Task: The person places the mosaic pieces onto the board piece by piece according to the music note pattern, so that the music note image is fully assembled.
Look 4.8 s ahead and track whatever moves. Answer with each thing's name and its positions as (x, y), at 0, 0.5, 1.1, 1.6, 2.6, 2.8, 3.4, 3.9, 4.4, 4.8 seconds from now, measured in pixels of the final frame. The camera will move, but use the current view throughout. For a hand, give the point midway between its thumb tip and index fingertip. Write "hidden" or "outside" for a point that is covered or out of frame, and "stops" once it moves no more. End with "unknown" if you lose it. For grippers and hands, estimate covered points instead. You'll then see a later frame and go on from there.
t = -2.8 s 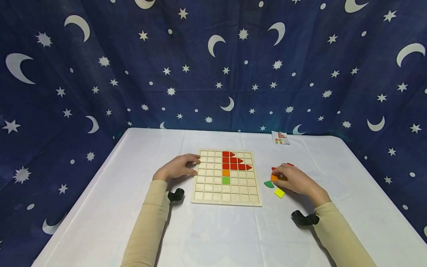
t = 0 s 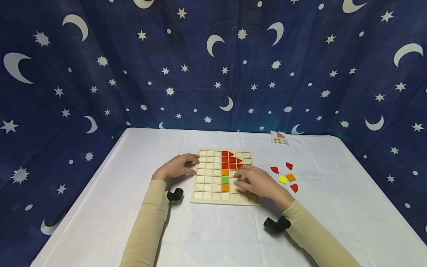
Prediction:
right hand: (237, 183) (281, 169) (280, 173) (279, 172) (274, 172) (273, 172) stops

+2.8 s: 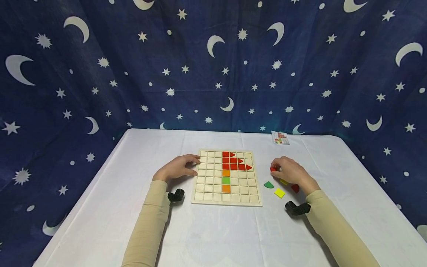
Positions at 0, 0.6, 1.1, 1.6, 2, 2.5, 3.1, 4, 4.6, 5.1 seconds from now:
red quarter-circle mosaic tile: (273, 169) (272, 169) (272, 170) (271, 170) (270, 170) (271, 170) (269, 171) (268, 173) (264, 171) (264, 170)
right hand: (274, 173) (274, 171) (273, 172) (273, 172) (271, 172) (272, 173) (270, 171) (269, 174) (266, 173) (265, 172)

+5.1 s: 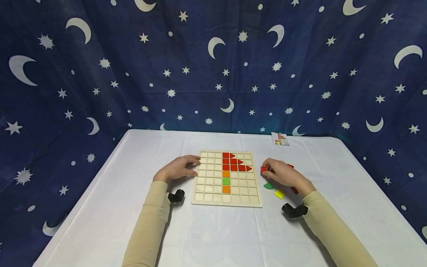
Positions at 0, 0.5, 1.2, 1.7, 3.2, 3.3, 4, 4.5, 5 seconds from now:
red quarter-circle mosaic tile: (264, 171) (266, 174) (264, 174) (255, 174) (226, 198) stops
right hand: (265, 173) (268, 176) (264, 177) (256, 177) (226, 199) (226, 199) (278, 159) (292, 161) (290, 170)

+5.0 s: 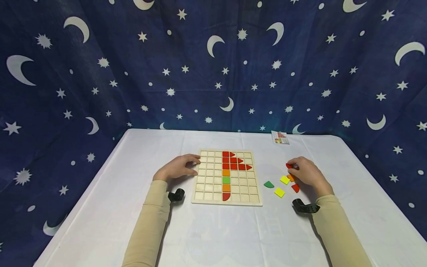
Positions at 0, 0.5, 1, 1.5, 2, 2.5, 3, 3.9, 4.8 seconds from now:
red quarter-circle mosaic tile: (290, 166) (284, 167) (278, 169) (277, 170) (275, 169) (275, 169) (276, 169) (274, 169) (253, 165)
right hand: (291, 168) (288, 166) (281, 170) (278, 171) (276, 171) (276, 171) (276, 171) (275, 172) (253, 167)

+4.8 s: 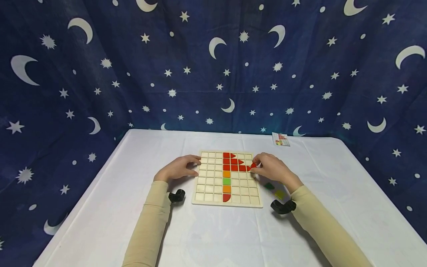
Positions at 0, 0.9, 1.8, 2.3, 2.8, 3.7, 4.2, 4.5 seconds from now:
red quarter-circle mosaic tile: (254, 166) (214, 176) (211, 178) stops
right hand: (254, 169) (213, 179) (211, 180) (212, 182) (212, 182) (253, 165) (294, 173) (299, 188)

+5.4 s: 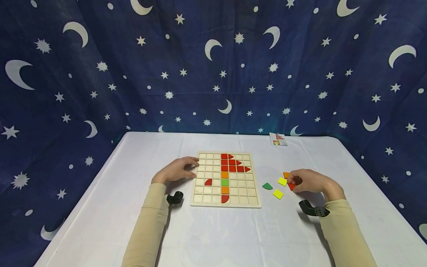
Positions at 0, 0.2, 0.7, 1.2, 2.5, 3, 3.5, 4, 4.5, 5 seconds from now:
red quarter-circle mosaic tile: (292, 186) (291, 185) (289, 185) (288, 184) (235, 170) (223, 175) (216, 181) stops
right hand: (294, 190) (293, 189) (291, 189) (289, 189) (236, 174) (223, 178) (217, 183) stops

